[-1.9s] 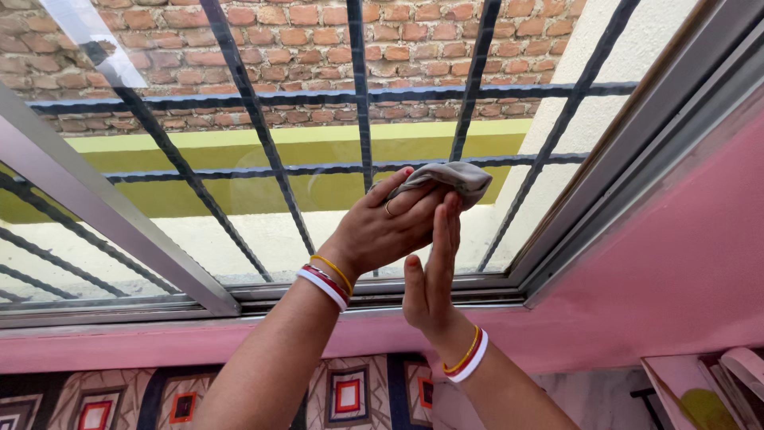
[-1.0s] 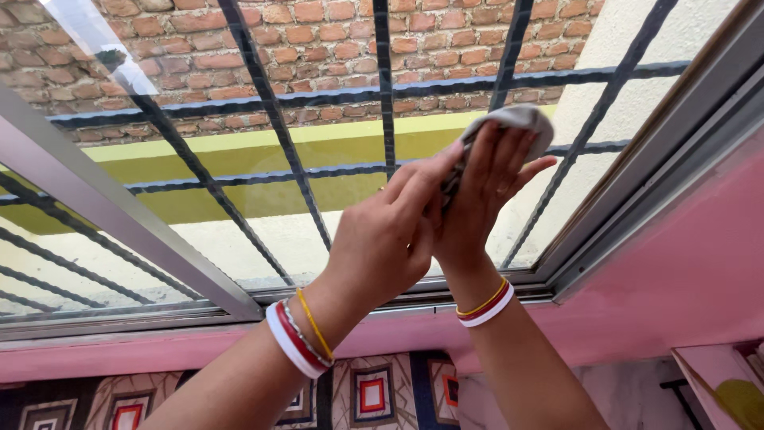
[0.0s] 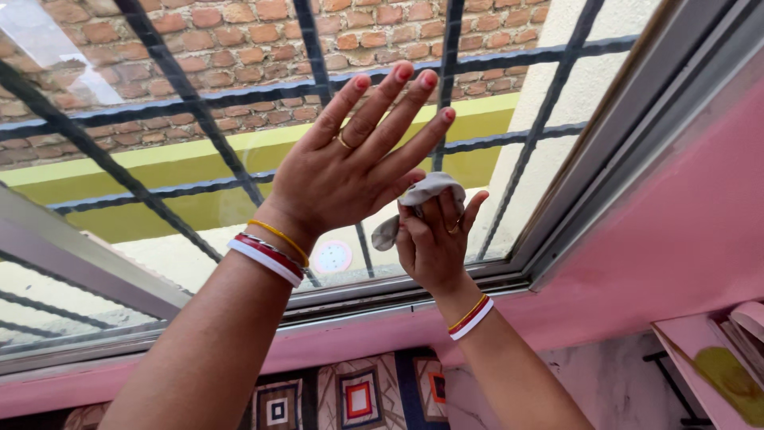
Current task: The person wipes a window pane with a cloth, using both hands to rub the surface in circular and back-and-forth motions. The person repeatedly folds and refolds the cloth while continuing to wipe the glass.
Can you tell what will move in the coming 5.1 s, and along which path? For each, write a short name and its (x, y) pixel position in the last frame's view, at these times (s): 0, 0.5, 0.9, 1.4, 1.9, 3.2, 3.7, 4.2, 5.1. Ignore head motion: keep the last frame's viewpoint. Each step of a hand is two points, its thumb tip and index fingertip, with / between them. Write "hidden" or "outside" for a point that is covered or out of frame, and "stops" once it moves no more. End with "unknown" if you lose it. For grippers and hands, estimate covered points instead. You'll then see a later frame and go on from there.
grey cloth: (424, 199) (443, 147) (524, 162) (570, 207) (640, 55) (490, 131) (362, 234) (334, 215) (263, 237)
left hand: (422, 168)/(443, 110) (406, 151)/(437, 97) (418, 143)/(447, 92) (460, 185)/(475, 135) (462, 186)/(486, 133) (327, 235)/(309, 200) (344, 277)/(328, 242) (321, 275)/(319, 265) (302, 271)/(275, 266)
right hand: (400, 219)/(403, 209) (401, 188)/(417, 146) (481, 185)/(525, 144) (544, 215)/(603, 180) (629, 71)/(725, 12) (459, 176)/(472, 124) (359, 260)/(330, 247) (322, 255)/(303, 228) (292, 260)/(256, 249)

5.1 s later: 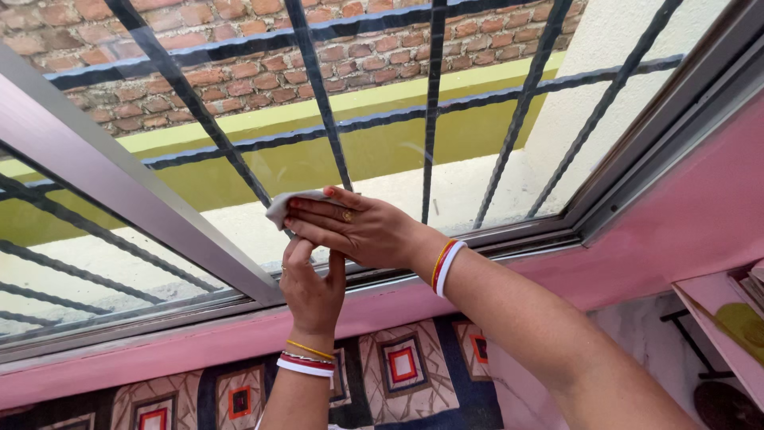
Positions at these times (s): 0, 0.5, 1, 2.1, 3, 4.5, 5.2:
grey cloth: (298, 208) (299, 211) (349, 237) (499, 153) (554, 175) (458, 202) (386, 217)
left hand: (338, 242)/(314, 236) (310, 233)/(286, 213) (345, 252)/(335, 236) (465, 185)/(490, 160) (542, 205)/(567, 177) (427, 227)/(453, 207) (368, 243)/(376, 220)
right hand: (328, 231)/(293, 219) (339, 234)/(322, 215) (372, 255)/(362, 242) (527, 174)/(522, 157) (565, 199)/(570, 188) (479, 218)/(477, 210) (416, 242)/(404, 224)

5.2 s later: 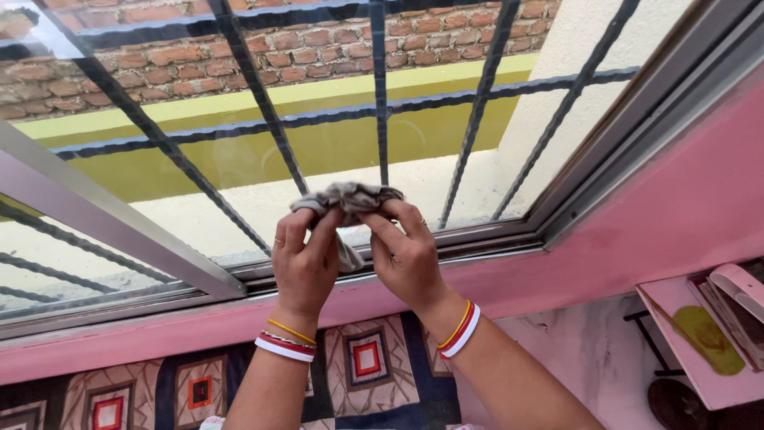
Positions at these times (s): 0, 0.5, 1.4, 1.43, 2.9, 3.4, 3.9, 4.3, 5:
grey cloth: (346, 203) (333, 240) (290, 262) (286, 260) (259, 227) (286, 228) (336, 178) (362, 213) (444, 182)
left hand: (328, 228)/(336, 206) (310, 276)/(323, 242) (285, 279)/(270, 259) (284, 276)/(266, 254) (276, 252)/(237, 233) (291, 251)/(283, 231) (329, 217)/(337, 187) (355, 238)/(367, 206) (427, 208)/(452, 174)
right hand: (375, 230)/(362, 211) (331, 282)/(336, 250) (309, 281)/(293, 270) (305, 277)/(289, 264) (310, 247)/(275, 227) (318, 252)/(295, 234) (365, 209)/(347, 189) (389, 233)/(367, 213) (465, 211)/(454, 179)

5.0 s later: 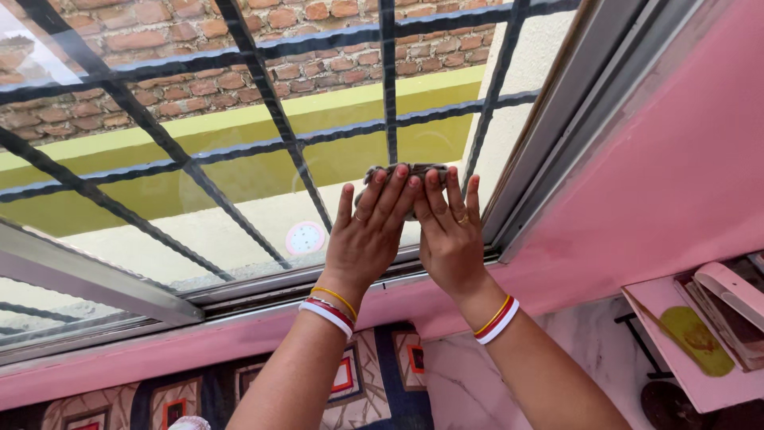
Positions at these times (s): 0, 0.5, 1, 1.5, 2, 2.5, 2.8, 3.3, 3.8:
grey cloth: (406, 185) (496, 106) (478, 178) (420, 137) (350, 132) (322, 208) (234, 128) (236, 230) (248, 246)
left hand: (393, 211)/(412, 177) (471, 157)/(500, 111) (465, 201)/(503, 163) (398, 172)/(446, 137) (350, 173)/(371, 134) (303, 227)/(327, 193) (227, 170)/(236, 125) (226, 256)/(225, 221) (228, 270)/(193, 222)
right hand: (429, 211)/(413, 181) (503, 152)/(505, 123) (491, 199)/(490, 179) (432, 176)/(438, 139) (368, 181)/(373, 152) (332, 236)/(322, 218) (283, 185)/(258, 145) (267, 256)/(238, 236) (274, 231)/(256, 227)

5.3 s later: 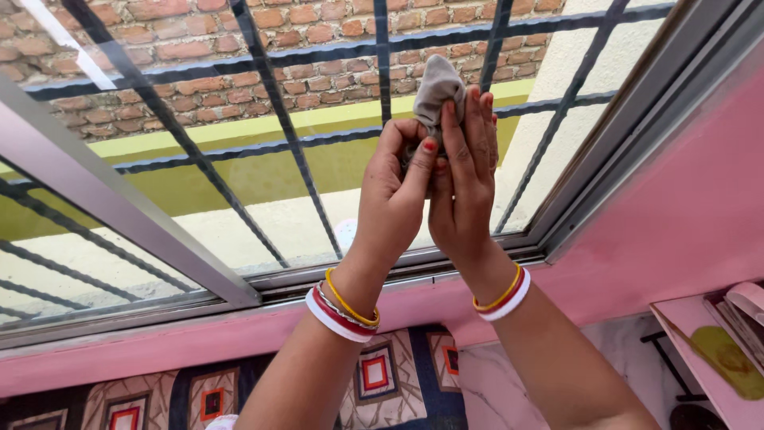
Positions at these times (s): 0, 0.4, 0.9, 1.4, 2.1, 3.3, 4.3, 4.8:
grey cloth: (437, 102) (632, 77) (664, 68) (453, 116) (406, 89) (308, 67) (149, 57) (275, 19)
left hand: (434, 140)/(433, 140) (406, 87)/(434, 57) (386, 96)/(421, 54) (397, 86)/(421, 35) (366, 53)/outside (77, 97)/(47, 24) (88, 127)/outside (116, 149)/(64, 99)
right hand: (433, 152)/(449, 101) (589, 98)/(618, 84) (591, 97)/(652, 37) (420, 147)/(421, 100) (364, 139)/(362, 72) (294, 103)/(250, 35) (147, 123)/(105, 75) (256, 31)/outside

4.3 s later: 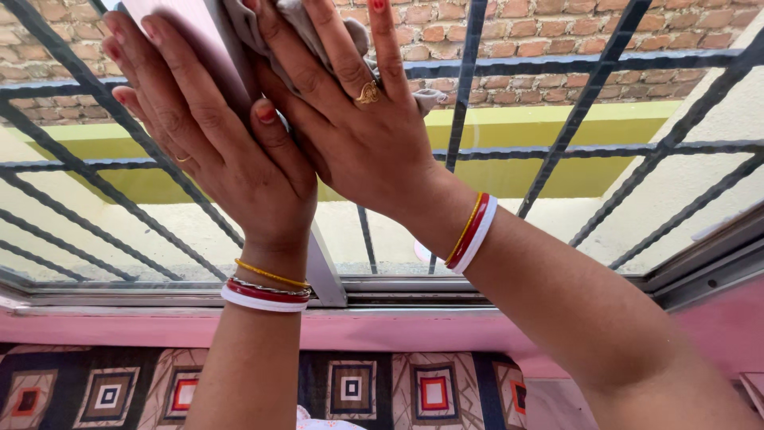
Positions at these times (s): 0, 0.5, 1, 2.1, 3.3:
grey cloth: (316, 42) (461, 5) (306, 37) outside outside
left hand: (256, 108)/(161, 37) (264, 133)/(237, 78) (274, 98)/(238, 44) outside outside
right hand: (300, 109)/(273, 57) (434, 19)/outside (308, 93)/(256, 35) outside outside

